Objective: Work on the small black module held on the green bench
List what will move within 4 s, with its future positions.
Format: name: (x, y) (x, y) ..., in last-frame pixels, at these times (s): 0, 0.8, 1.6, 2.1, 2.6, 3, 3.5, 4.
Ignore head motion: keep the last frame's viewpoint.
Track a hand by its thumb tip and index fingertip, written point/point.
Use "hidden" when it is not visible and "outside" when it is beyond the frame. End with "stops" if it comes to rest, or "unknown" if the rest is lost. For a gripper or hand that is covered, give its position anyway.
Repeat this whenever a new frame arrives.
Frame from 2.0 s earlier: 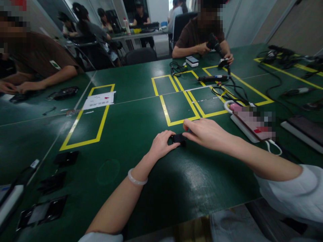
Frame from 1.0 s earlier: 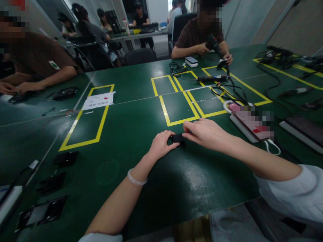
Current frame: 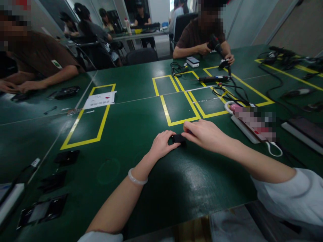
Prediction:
right hand: (183, 134)/(187, 134) (182, 125)/(186, 127) (191, 122)/(187, 122) (191, 123)/(187, 122) (190, 124)/(188, 124) (187, 126)/(189, 125) stops

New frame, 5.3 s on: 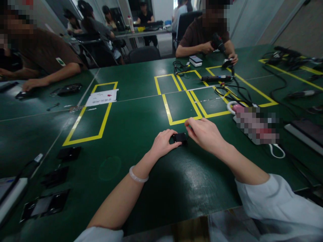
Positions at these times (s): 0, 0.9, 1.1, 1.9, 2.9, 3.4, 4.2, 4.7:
right hand: (188, 128)/(187, 127) (184, 129)/(188, 130) (187, 128)/(186, 125) (186, 130)/(186, 129) stops

